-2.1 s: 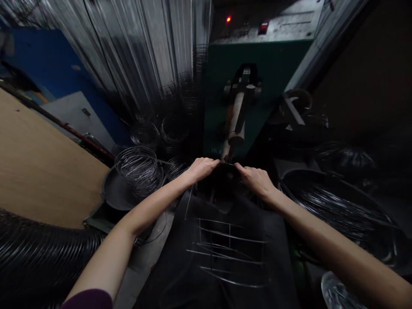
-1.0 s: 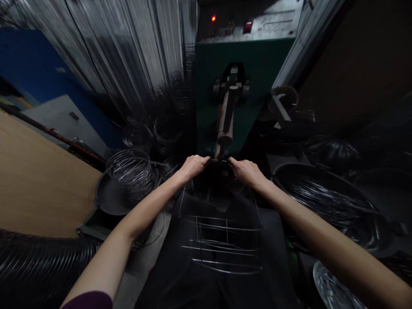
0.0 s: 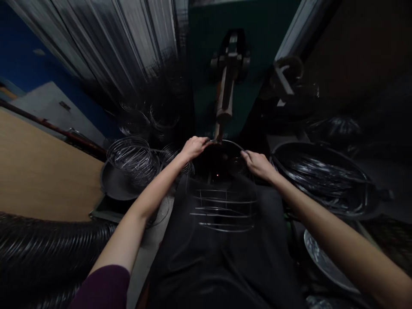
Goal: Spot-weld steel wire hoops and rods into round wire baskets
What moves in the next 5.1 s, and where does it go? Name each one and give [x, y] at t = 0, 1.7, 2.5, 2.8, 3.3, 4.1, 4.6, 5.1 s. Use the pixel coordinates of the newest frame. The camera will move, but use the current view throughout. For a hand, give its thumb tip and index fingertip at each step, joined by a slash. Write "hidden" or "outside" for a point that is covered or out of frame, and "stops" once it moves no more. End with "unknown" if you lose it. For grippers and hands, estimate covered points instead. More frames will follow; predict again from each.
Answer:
round wire basket with handle: [222, 204] [217, 163] [201, 159] [200, 156] [201, 157] [198, 157] [199, 154] [196, 162]
small steel clip: hidden hidden [229, 150] [224, 147] [224, 147] [221, 144] hidden hidden
left hand: [210, 141]/[208, 141] [194, 157]/[201, 161] [183, 155]/[189, 162] [183, 155]/[189, 161] [185, 153]/[191, 159] [183, 148]/[189, 155] [181, 145]/[187, 151] [187, 160]/[194, 166]

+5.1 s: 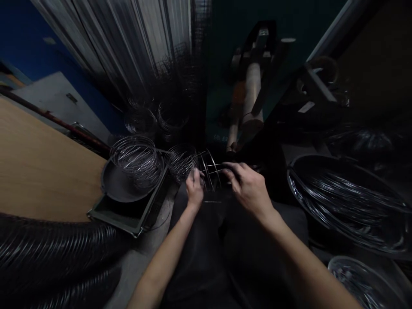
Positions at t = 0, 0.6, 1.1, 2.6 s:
round wire basket with handle: [209, 173] [217, 196] [228, 187] [209, 165]
left hand: [198, 168]/[204, 175] [193, 181]/[199, 184] [205, 176]/[209, 184] [191, 159]/[195, 166]
right hand: [224, 169]/[222, 168] [248, 222]/[242, 216] unknown

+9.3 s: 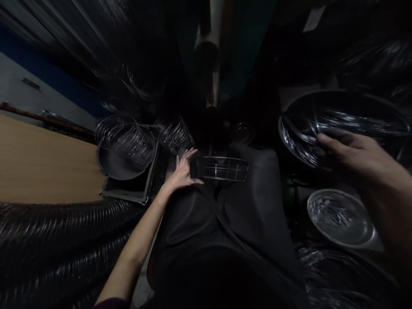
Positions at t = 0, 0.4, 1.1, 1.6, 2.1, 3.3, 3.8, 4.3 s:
round wire basket: [222, 169] [217, 171] [217, 171] [217, 171] [218, 153] [199, 120] [199, 118] [203, 119]
U-shaped wire handle: [316, 122] [262, 115] [242, 134] [232, 136] [230, 107] hidden hidden [226, 97]
left hand: [207, 181]/[199, 152] [264, 140]/[269, 153] [227, 122]/[231, 132] [218, 137]/[217, 134] [213, 154]/[212, 135] [202, 124]/[190, 104] [202, 122]/[190, 101] [200, 121]/[184, 100]
right hand: [315, 138]/[316, 137] [260, 95]/[262, 96] [237, 147]/[241, 151] [223, 144]/[226, 151] [217, 104]/[222, 106] [205, 74]/[211, 78] unknown

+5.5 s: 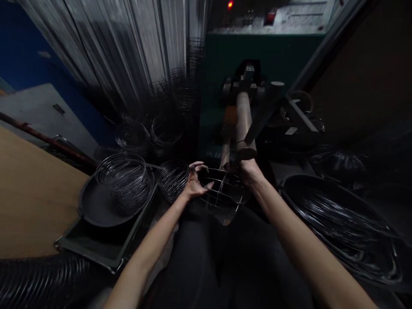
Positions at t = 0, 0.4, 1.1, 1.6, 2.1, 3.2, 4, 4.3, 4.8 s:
round wire basket: [222, 188] [222, 188] [226, 203] [242, 290] [247, 289] [241, 271] [237, 202] [235, 194] [232, 188]
U-shaped wire handle: hidden hidden [233, 175] [242, 206] [239, 220] [256, 225] [245, 167] [244, 165] hidden
left hand: [212, 183]/[205, 169] [212, 182]/[205, 168] [213, 206]/[210, 191] [214, 251]/[206, 215] [257, 252]/[262, 241] [230, 304]/[236, 269] [229, 205]/[225, 187] [228, 196]/[221, 179] [227, 188]/[218, 170]
right hand: [231, 153]/[235, 155] [230, 154]/[235, 157] [238, 160]/[240, 165] [275, 240]/[268, 235] [233, 198]/[225, 191] [253, 279]/[248, 276] [235, 175]/[238, 175] [233, 167]/[236, 166] [230, 161]/[233, 159]

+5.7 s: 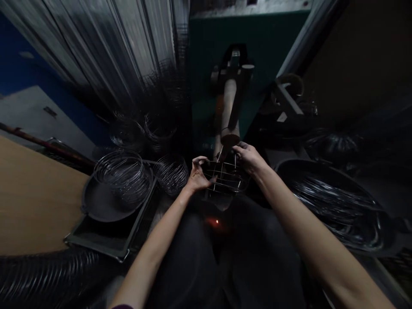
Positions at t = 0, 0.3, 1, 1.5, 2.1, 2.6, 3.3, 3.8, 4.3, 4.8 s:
round wire basket: [225, 178] [219, 177] [216, 175] [212, 189] [228, 225] outside [232, 306] [229, 269] [227, 263] [223, 259]
U-shaped wire handle: hidden hidden hidden [227, 167] [244, 197] [238, 211] [225, 194] [220, 162] stops
left hand: [215, 176]/[205, 160] [211, 175]/[199, 160] [208, 172]/[196, 158] [199, 207]/[196, 172] [223, 201]/[222, 204] [227, 207]/[224, 213] [214, 197]/[221, 189] [212, 167]/[214, 163] [211, 165]/[212, 162] [211, 164]/[209, 163]
right hand: [231, 145]/[233, 146] [221, 145]/[228, 145] unknown

